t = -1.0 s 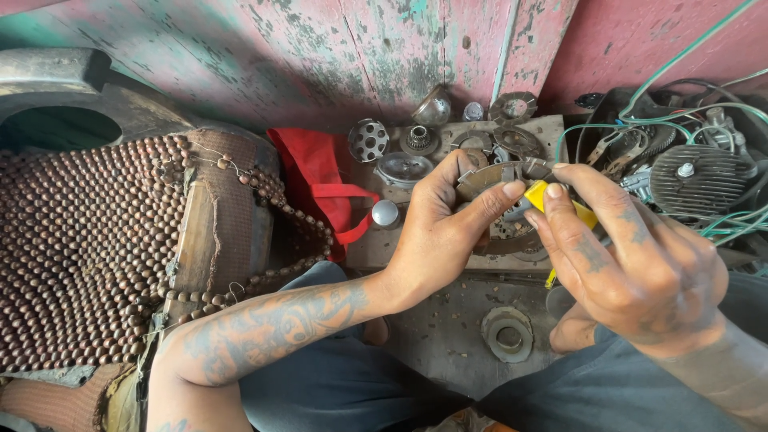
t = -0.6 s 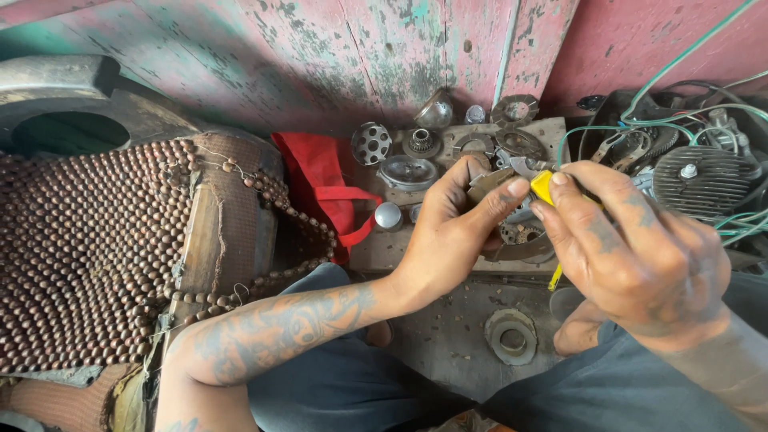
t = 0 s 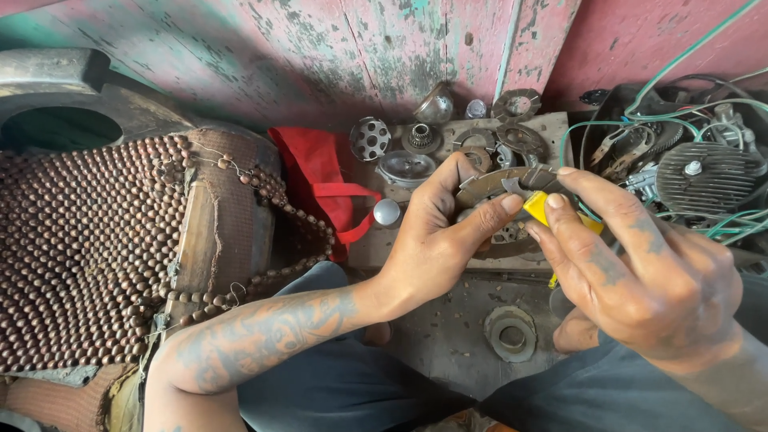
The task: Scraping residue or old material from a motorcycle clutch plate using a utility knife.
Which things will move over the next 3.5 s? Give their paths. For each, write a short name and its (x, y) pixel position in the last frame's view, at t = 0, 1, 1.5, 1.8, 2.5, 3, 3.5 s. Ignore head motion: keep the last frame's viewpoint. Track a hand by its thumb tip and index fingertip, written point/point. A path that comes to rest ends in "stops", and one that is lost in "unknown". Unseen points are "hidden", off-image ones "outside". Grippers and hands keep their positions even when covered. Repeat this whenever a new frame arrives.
ring-shaped clutch plate: (514, 208) (524, 200) (508, 201) (504, 205) (507, 206) (519, 192) (535, 207)
yellow utility knife: (554, 214) (565, 221) (556, 210) (553, 200) (553, 203) (595, 192) (593, 203)
left hand: (515, 199)/(489, 203) (517, 197)/(495, 192) (509, 190)/(468, 205) (507, 180)/(470, 202) (507, 187)/(466, 205) (474, 171)/(483, 180) (504, 190)/(514, 195)
right hand: (536, 222)/(552, 199) (547, 227)/(567, 203) (534, 221)/(555, 200) (533, 208)/(552, 190) (527, 214)/(551, 191) (589, 211)/(607, 178) (580, 224)/(602, 187)

